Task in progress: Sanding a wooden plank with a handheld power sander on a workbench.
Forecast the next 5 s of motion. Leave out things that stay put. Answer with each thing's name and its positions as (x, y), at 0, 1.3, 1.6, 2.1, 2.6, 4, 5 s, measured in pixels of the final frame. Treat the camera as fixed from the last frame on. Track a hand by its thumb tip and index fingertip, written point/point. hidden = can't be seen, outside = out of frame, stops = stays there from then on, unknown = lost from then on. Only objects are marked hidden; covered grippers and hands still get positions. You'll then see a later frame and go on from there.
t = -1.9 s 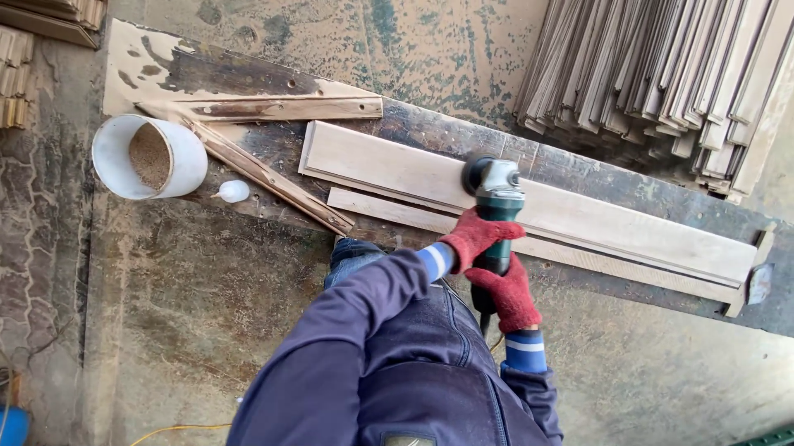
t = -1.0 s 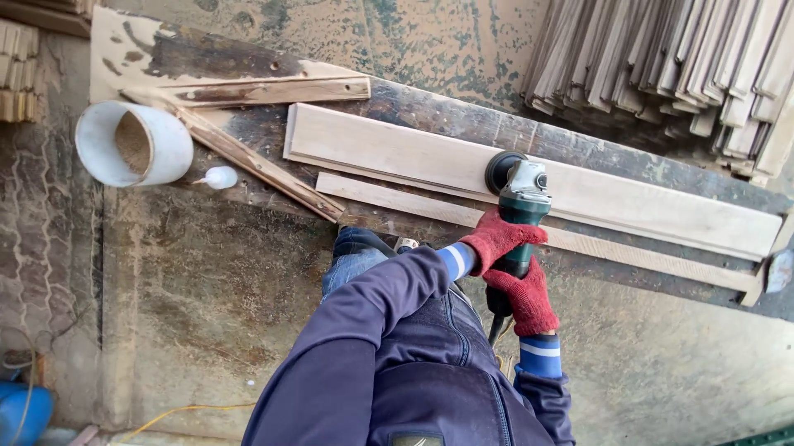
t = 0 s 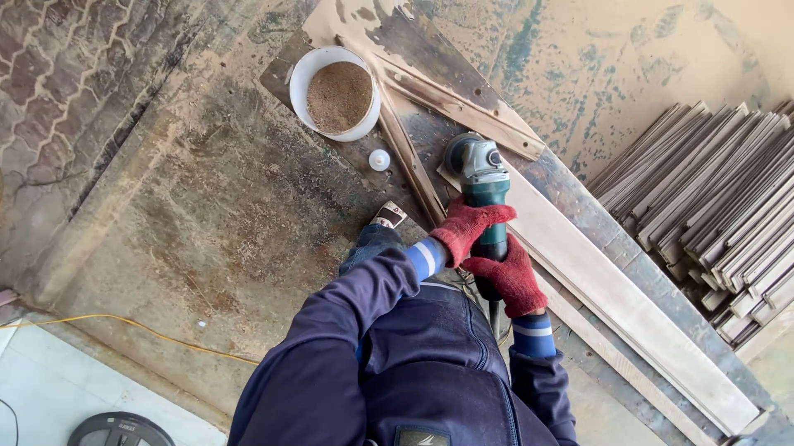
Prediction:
green and silver power sander: (485, 193) (539, 239) (503, 210) (574, 263) (584, 294) (595, 278) (573, 277)
left hand: (506, 225)/(499, 218) (560, 267)/(542, 247) (524, 233)/(507, 219) (596, 293)/(575, 268) (597, 325)/(580, 301) (606, 309)/(584, 284) (590, 312)/(569, 285)
right hand: (457, 265)/(480, 249) (491, 290)/(512, 284) (469, 272)/(492, 259) (524, 306)/(542, 303) (531, 327)/(546, 328) (537, 314)/(552, 314) (516, 316)/(533, 315)

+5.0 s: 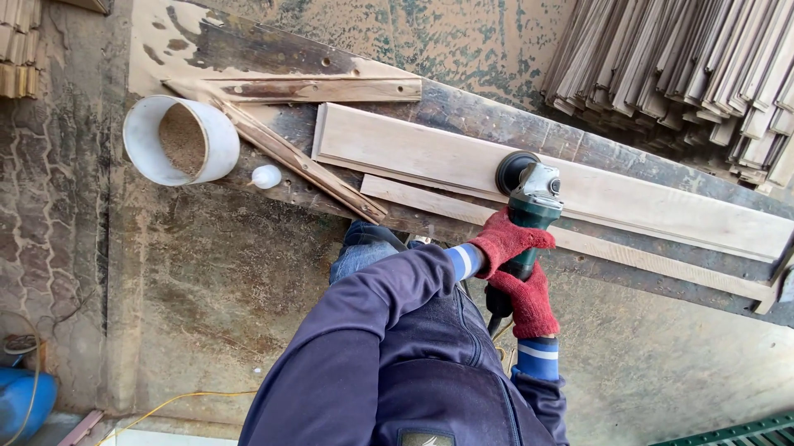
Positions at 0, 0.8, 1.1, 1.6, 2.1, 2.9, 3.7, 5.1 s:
green and silver power sander: (531, 213) (455, 202) (535, 218) (580, 227) (502, 215) (443, 186) (451, 187) (577, 232)
left hand: (557, 243)/(536, 219) (473, 233)/(475, 227) (562, 244)/(540, 220) (601, 257)/(578, 233) (527, 237)/(508, 213) (473, 204)/(454, 191) (483, 204)/(464, 191) (599, 260)/(574, 235)
right hand: (488, 278)/(508, 266) (437, 277)/(458, 251) (498, 282)/(517, 269) (530, 282)/(548, 272) (468, 282)/(489, 265) (422, 262)/(446, 240) (433, 264)/(456, 238) (522, 282)/(541, 269)

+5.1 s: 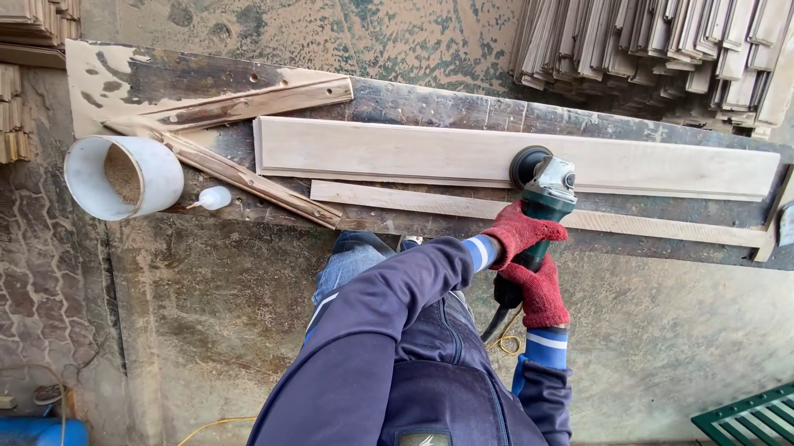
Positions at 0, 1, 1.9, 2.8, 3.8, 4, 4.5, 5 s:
green and silver power sander: (545, 209) (405, 204) (468, 181) (458, 175) (575, 253) (581, 271) (555, 250) (466, 180)
wide pale wooden plank: (516, 160) (516, 160) (516, 160) (516, 160) (506, 129) (508, 144) (515, 154) (492, 153)
left hand: (568, 235)/(546, 213) (431, 220)/(422, 202) (494, 194)/(474, 178) (487, 193)/(471, 177) (503, 134)/(491, 92) (503, 164)/(495, 112) (512, 166)/(504, 126) (430, 191)/(425, 172)
right hand: (494, 269)/(515, 253) (381, 277)/(403, 253) (443, 253)/(464, 231) (426, 250)/(447, 230) (509, 298)/(534, 276) (516, 304)/(542, 285) (495, 294)/(522, 272) (444, 253)/(455, 230)

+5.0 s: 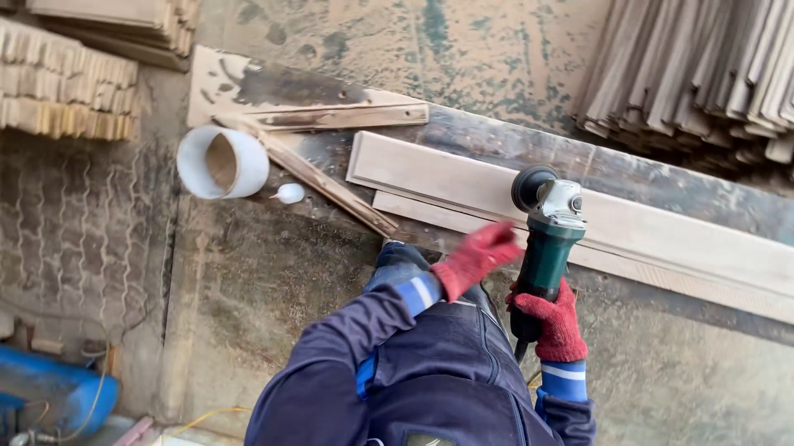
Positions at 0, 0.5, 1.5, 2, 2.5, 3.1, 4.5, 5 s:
green and silver power sander: (551, 238) (546, 240) (519, 224) (486, 213) (516, 216) (656, 251) (720, 280) (692, 273)
left hand: (514, 243)/(508, 223) (362, 169)/(338, 170) (540, 244)/(529, 231) (509, 229)/(500, 221) (545, 230)/(528, 228) (680, 268)/(655, 253) (728, 303)/(703, 281) (704, 295)/(678, 274)
right hand: (518, 305)/(530, 284) (510, 308)/(524, 285) (488, 291)/(508, 269) (463, 280)/(484, 255) (500, 286)/(515, 260) (616, 310)/(632, 297) (670, 328)/(684, 320) (647, 321)/(662, 311)

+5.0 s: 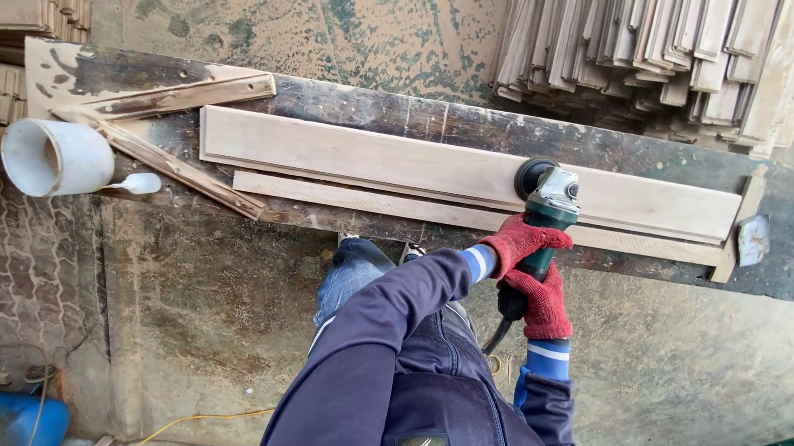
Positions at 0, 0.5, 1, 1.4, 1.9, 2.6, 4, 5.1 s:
green and silver power sander: (547, 219) (441, 192) (321, 178) (333, 205) (514, 243) (561, 262) (501, 206) (327, 180)
wide pale wooden plank: (471, 173) (471, 173) (471, 173) (471, 173) (471, 173) (448, 160) (470, 177) (470, 177)
left hand: (563, 240)/(549, 223) (461, 210)/(456, 201) (350, 189)/(350, 185) (362, 208)/(360, 205) (532, 264)/(520, 243) (467, 159)/(458, 130) (522, 237)/(510, 214) (353, 192)/(351, 179)
right hand: (501, 275)/(519, 262) (413, 257)/(432, 243) (300, 250)/(325, 223) (320, 274)/(345, 242) (469, 299)/(491, 283) (507, 313)/(517, 293) (453, 261)/(472, 245) (308, 250)/(334, 220)

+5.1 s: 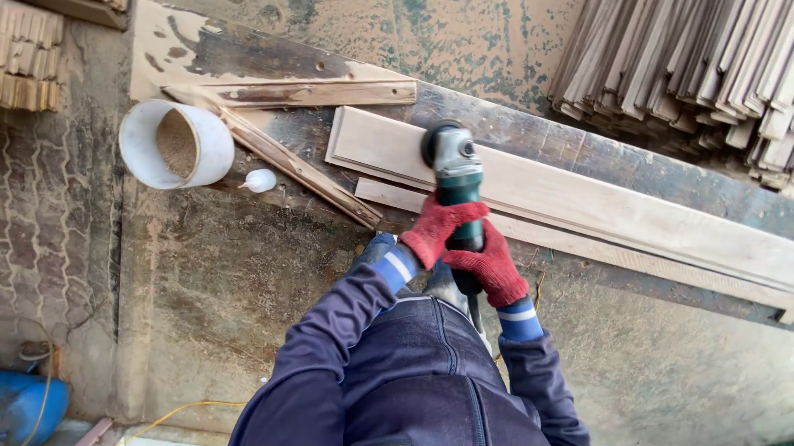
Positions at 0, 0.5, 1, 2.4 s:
green and silver power sander: (459, 190) (486, 204) (637, 242) (430, 198)
left hand: (489, 207)/(475, 190) (518, 220)/(495, 203) (650, 261)/(627, 237) (453, 222)/(449, 207)
right hand: (438, 262)/(458, 231) (471, 275)/(486, 242) (594, 299)/(608, 282) (421, 269)/(434, 237)

